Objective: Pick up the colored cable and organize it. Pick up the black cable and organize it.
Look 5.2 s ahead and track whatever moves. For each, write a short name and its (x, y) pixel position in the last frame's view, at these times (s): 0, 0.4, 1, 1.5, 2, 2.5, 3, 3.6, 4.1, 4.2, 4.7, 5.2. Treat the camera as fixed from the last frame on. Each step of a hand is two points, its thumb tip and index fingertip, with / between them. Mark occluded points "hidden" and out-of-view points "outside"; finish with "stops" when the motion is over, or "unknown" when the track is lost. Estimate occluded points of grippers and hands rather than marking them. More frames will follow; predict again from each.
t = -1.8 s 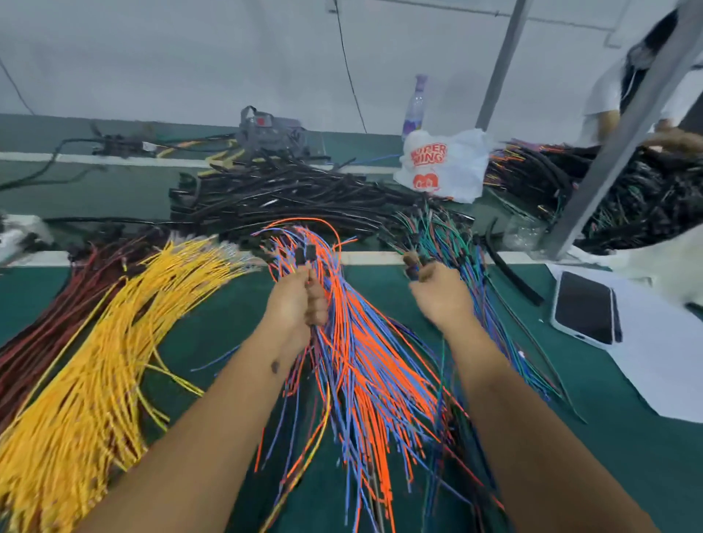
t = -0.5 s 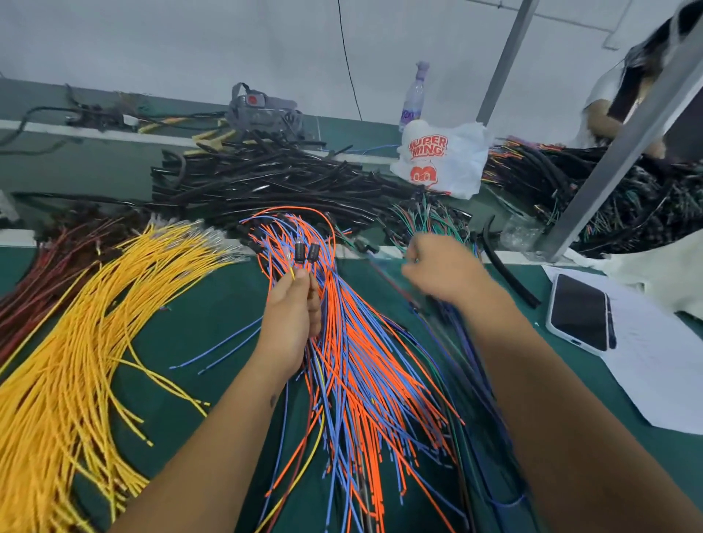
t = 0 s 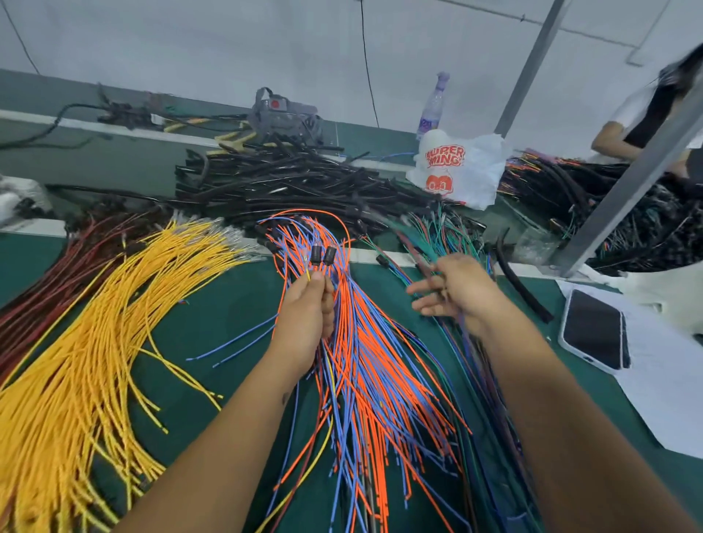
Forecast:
bundle of multicolored wires: (324, 354) (302, 340) (231, 342) (229, 353) (255, 324) (352, 222) (370, 277) (391, 274) (385, 287) (384, 288) (387, 276) (389, 274)
black cable sleeve: hidden hidden hidden hidden hidden hidden hidden hidden (314, 205) (312, 202) (175, 186) (126, 269)
left hand: (318, 270)/(329, 290) (289, 262)/(301, 272) (230, 243)/(243, 252) (241, 226)/(252, 241) (275, 252)/(290, 283) (272, 277)/(254, 303) (254, 294)/(238, 312) (263, 211)/(278, 221) (246, 206)/(245, 202) (244, 195)/(243, 192) (205, 248)/(226, 238) (211, 251)/(222, 259)
right hand: (438, 266)/(427, 271) (359, 247)/(341, 264) (224, 307)/(261, 345) (209, 357)/(233, 365) (252, 290)/(253, 298) (376, 195)/(370, 204) (294, 259)/(280, 283) (286, 270)/(287, 280) (270, 275)/(278, 286) (271, 275)/(278, 285) (280, 272)/(279, 280) (289, 265)/(285, 274)

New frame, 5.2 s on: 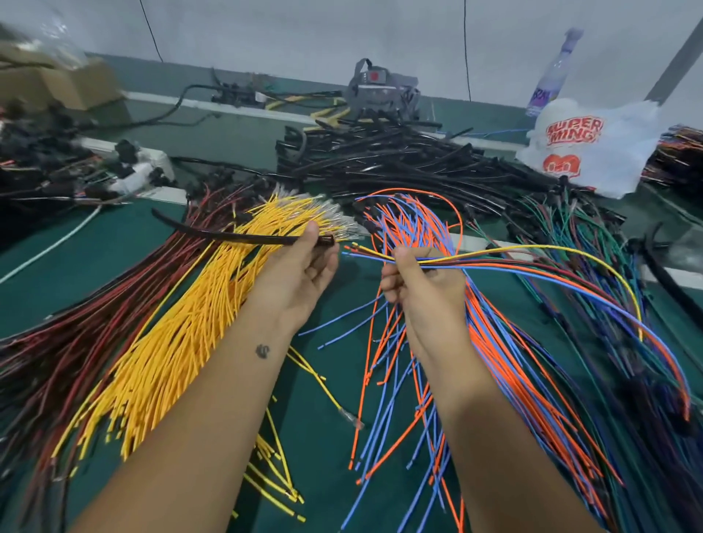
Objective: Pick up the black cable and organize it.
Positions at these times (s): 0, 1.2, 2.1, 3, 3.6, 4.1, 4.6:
bundle of multicolored wires: (522, 267) (515, 286) (520, 302) (519, 318) (522, 316) (514, 319) (512, 320)
black cable sleeve: (239, 237) (266, 172) (240, 234) (214, 267) (270, 243) (276, 243) (249, 244)
left hand: (317, 225)/(327, 235) (363, 256)/(329, 257) (337, 239)/(342, 245) (351, 245)/(351, 234) (347, 241)/(354, 234) (352, 245)/(352, 242) (355, 250)/(342, 241)
right hand: (397, 247)/(393, 257) (370, 257)/(366, 255) (392, 257)/(393, 253) (393, 254)/(392, 251) (390, 256)/(390, 254) (392, 255)/(382, 255) (386, 262)/(382, 260)

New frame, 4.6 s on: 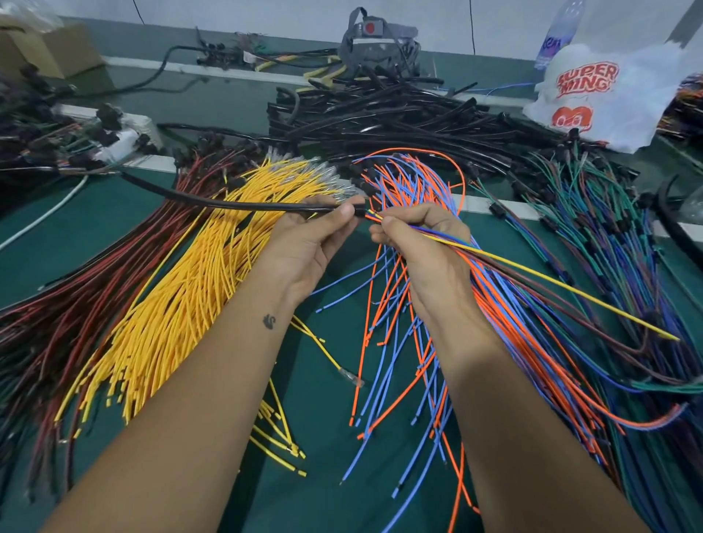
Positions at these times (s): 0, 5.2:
bundle of multicolored wires: (516, 277) (269, 218)
black cable sleeve: (239, 206) (233, 220)
left hand: (351, 209)/(337, 200) (370, 220)/(359, 207)

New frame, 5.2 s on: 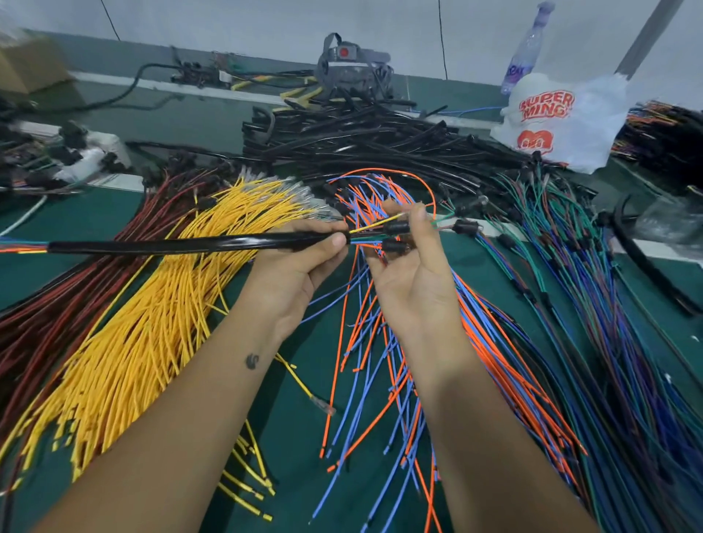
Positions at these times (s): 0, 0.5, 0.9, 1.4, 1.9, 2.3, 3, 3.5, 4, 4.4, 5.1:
bundle of multicolored wires: (236, 242) (222, 247) (220, 248) (219, 244) (211, 246) (220, 243) (225, 235) (218, 242) (244, 240) (251, 250) (278, 237)
black cable sleeve: (198, 245) (161, 260) (168, 258) (178, 252) (163, 254) (190, 247) (193, 241) (189, 249) (221, 243) (228, 251) (250, 240)
left hand: (341, 243)/(329, 230) (325, 234)/(316, 227) (320, 233)/(312, 227) (321, 233)/(311, 225) (322, 234)/(314, 227) (313, 227)/(309, 223) (317, 226)/(311, 218) (317, 223)/(310, 218) (339, 239)/(332, 232) (346, 250)/(341, 238) (275, 195)/(275, 206)

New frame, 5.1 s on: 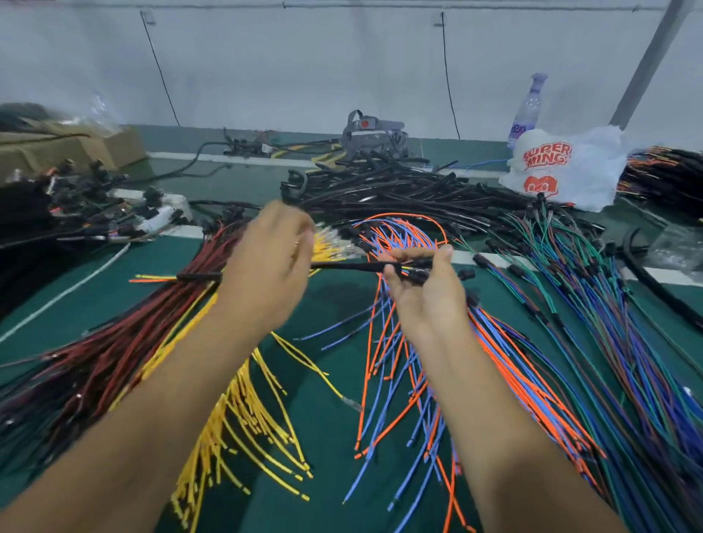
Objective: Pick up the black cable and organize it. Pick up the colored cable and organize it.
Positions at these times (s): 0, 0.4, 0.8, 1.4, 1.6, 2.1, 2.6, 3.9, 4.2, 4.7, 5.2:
bundle of multicolored wires: (313, 266) (146, 229) hidden hidden hidden hidden hidden hidden hidden hidden hidden
black cable sleeve: (291, 268) (132, 238) hidden hidden hidden hidden hidden hidden hidden hidden hidden
bundle of multicolored wires: hidden hidden hidden (163, 329) (149, 312) (353, 310) (390, 372) (385, 342) (397, 335) (375, 338) (306, 300)
left hand: (314, 228)/(313, 239) (196, 190)/(186, 197) (55, 214)/(38, 195) (182, 278)/(187, 274) (149, 259)/(160, 256) (377, 298)/(386, 301) (301, 285)/(292, 267) (362, 275)/(363, 282) (372, 287)/(383, 282) (365, 231)/(394, 236) (264, 177)/(277, 173)
right hand: (446, 244)/(410, 254) (348, 207)/(364, 185) (251, 292)/(247, 291) (312, 324)/(303, 306) (311, 321)/(302, 308) (416, 262)/(394, 269) (390, 276)/(371, 283) (402, 262)/(380, 262) (423, 264)/(408, 278) (367, 278)/(356, 302) (319, 332)/(286, 338)

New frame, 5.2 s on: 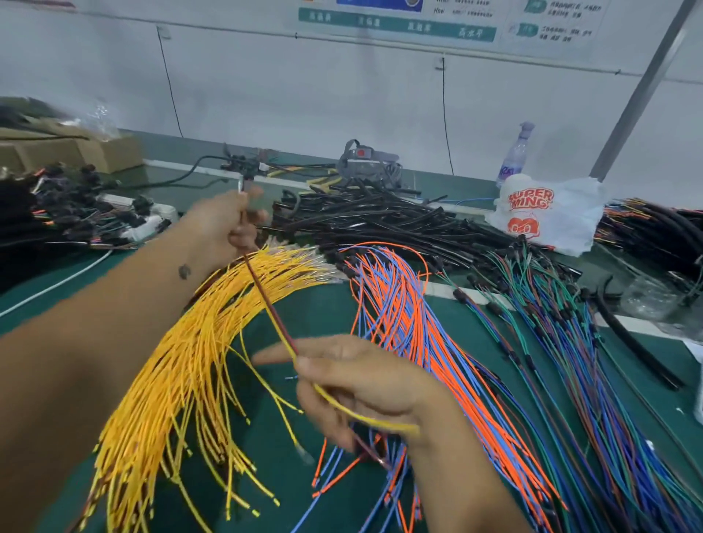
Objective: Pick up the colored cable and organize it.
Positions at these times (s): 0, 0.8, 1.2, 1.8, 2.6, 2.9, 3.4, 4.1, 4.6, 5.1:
bundle of multicolored wires: (280, 324) (293, 367) (312, 362) (308, 360) (334, 367) (305, 342) (330, 349) (378, 376) (353, 362) (298, 333)
left hand: (252, 198)/(266, 195) (333, 268)/(341, 288) (303, 267)/(325, 276) (313, 278)/(330, 281) (349, 289)/(358, 304) (312, 239)/(320, 252) (372, 275)/(378, 290) (394, 296)/(413, 306) (359, 242)/(390, 242) (321, 241)/(335, 242)
right hand: (287, 360)/(254, 363) (375, 300)/(375, 285) (361, 306)/(366, 305) (308, 391)/(313, 386) (351, 260)/(341, 257) (291, 301)/(286, 307) (412, 292)/(403, 306) (528, 293)/(527, 294) (372, 281)/(377, 284) (284, 340)/(293, 366)

